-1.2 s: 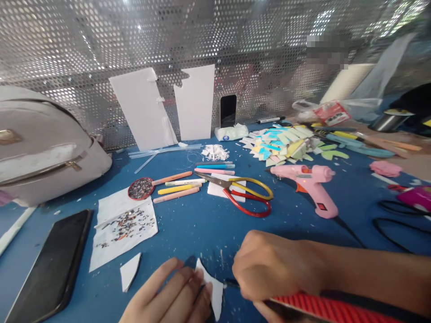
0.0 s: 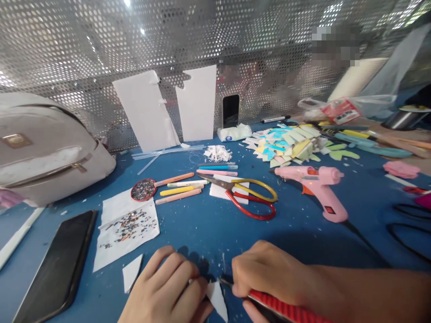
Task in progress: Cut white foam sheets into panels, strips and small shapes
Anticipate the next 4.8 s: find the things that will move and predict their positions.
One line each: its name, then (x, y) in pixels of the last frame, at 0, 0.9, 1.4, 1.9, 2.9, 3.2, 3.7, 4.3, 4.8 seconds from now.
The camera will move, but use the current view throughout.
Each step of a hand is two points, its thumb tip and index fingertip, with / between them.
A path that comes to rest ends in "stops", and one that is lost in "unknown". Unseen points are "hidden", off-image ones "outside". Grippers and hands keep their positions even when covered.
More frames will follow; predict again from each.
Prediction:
red and black utility knife: (286, 310) (304, 314) (303, 308) (284, 321) outside outside outside (335, 301) (317, 306)
bow-shaped white foam piece: (215, 297) (215, 307) (216, 302) (209, 312) (216, 319) (213, 312) (210, 297) (205, 301) (202, 300)
left hand: (208, 287)/(203, 287) (203, 290)/(206, 297) (204, 287)/(207, 296) (198, 295)/(205, 310) (207, 300)/(207, 295) (213, 322)/(201, 295) (209, 309)/(202, 288) (202, 307)/(198, 292) (200, 308)/(197, 291)
right hand: (250, 299)/(251, 308) (251, 309)/(243, 307) (245, 304)/(238, 299) (244, 312)/(244, 320) (258, 310)/(267, 313) (252, 302)/(252, 303) (251, 306)/(254, 310) (247, 281)/(243, 278) (244, 284)/(249, 288)

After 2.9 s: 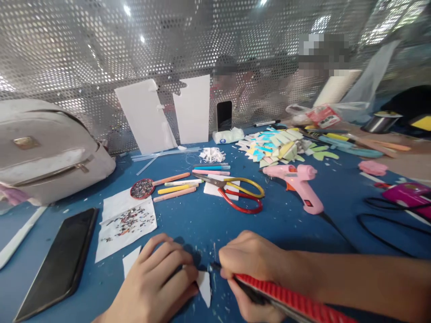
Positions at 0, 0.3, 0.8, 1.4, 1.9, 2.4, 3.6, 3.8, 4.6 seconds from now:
red and black utility knife: (286, 301) (308, 285) (292, 290) (298, 268) (284, 272) (294, 275) (287, 280) (286, 277) (299, 244)
bow-shaped white foam piece: (203, 284) (200, 278) (200, 271) (195, 272) (193, 272) (194, 274) (192, 273) (192, 273) (198, 295)
left hand: (198, 277)/(199, 275) (202, 293)/(193, 275) (200, 287)/(194, 270) (193, 283)/(191, 274) (192, 284)/(190, 273) (193, 286)/(191, 273) (195, 295)/(188, 274) (195, 294)/(188, 272) (217, 268)/(207, 254)
right hand: (240, 284)/(246, 282) (235, 275)/(234, 275) (235, 279)/(235, 280) (232, 260)/(228, 257) (230, 263)/(232, 263) (231, 263)/(232, 261) (230, 268)/(228, 267) (230, 265)/(232, 269) (232, 241)/(240, 246)

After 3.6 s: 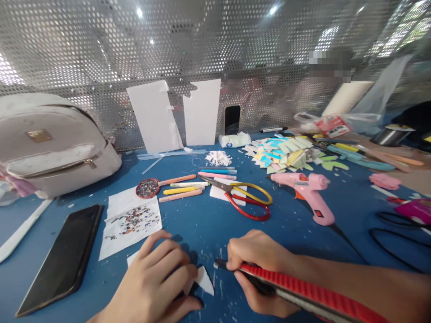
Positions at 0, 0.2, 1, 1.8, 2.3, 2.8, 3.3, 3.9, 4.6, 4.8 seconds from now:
red and black utility knife: (303, 294) (302, 291) (314, 257) (316, 238) (319, 262) (305, 245) (307, 246) (308, 251) (304, 251) (303, 254)
bow-shaped white foam piece: (203, 280) (203, 280) (211, 303) (211, 303) (211, 303) (211, 303) (211, 303) (211, 303) (205, 296) (201, 294)
left hand: (204, 302)/(195, 279) (204, 302)/(195, 278) (224, 276)/(214, 260) (213, 245)/(214, 251) (227, 149)/(224, 146) (214, 189)/(215, 190) (224, 240)/(219, 245) (226, 149)/(223, 145) (190, 276)/(192, 270) (194, 306)/(191, 286)
right hand: (240, 277)/(239, 276) (240, 274)/(244, 278) (242, 248)/(250, 255) (245, 232)/(256, 241) (247, 254)/(254, 257) (243, 232)/(247, 235) (242, 235)/(246, 235) (242, 241)/(246, 239) (238, 240)/(241, 240) (239, 249)/(243, 251)

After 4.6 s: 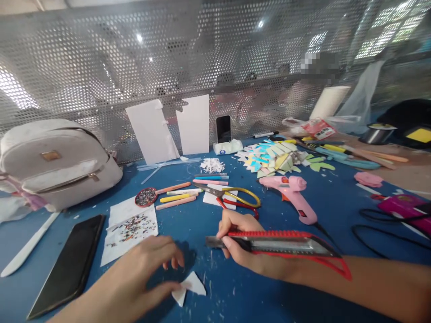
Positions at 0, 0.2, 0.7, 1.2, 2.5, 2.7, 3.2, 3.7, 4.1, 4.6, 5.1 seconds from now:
red and black utility knife: (276, 245) (274, 247) (266, 290) (217, 288) (218, 289) (216, 288) (215, 288) (219, 287) (213, 284) (268, 295) (217, 288)
bow-shaped white foam piece: (188, 287) (188, 289) (197, 264) (195, 265) (203, 268) (202, 267) (201, 268) stops
left hand: (179, 275)/(182, 270) (184, 304)/(182, 286) (191, 274)/(197, 265) (189, 269)/(196, 266) (194, 294)/(209, 270) (194, 290)/(209, 271) (192, 283)/(209, 270) stops
right hand: (221, 239)/(224, 239) (222, 247)/(225, 248) (233, 283)/(229, 288) (220, 300)/(248, 314) (221, 310)/(255, 322) (221, 306)/(251, 322) (223, 313)/(254, 316) (227, 319)/(250, 322) (220, 304)/(247, 316) (232, 292)/(242, 302) (224, 309)/(251, 322)

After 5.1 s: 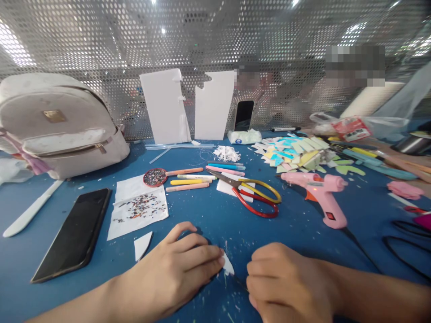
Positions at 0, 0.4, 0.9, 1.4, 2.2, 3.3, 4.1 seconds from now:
red and black utility knife: (241, 284) outside (306, 322) (318, 319) (227, 274) (225, 271) (293, 321)
bow-shaped white foam piece: (227, 264) (227, 264) (227, 264) (226, 263) (220, 261) stops
left hand: (213, 275)/(229, 264) (213, 276)/(230, 265) (212, 275)/(230, 264) (214, 274)/(232, 264) (214, 270)/(225, 255) (213, 272)/(220, 254) (214, 269)/(221, 257)
right hand: (254, 310)/outside (249, 315)/(282, 320) (262, 312)/(291, 321) (262, 305)/(289, 312) (240, 297)/(269, 314) (240, 282)/(261, 305) (251, 288)/(271, 310)

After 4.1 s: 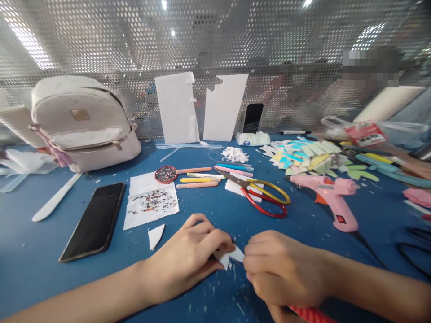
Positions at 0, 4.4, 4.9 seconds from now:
red and black utility knife: (303, 312) (312, 254) (313, 256)
bow-shaped white foam piece: (230, 256) hidden (227, 245)
right hand: (261, 282)/(282, 301) (256, 246)/(253, 245) (260, 251)/(258, 248)

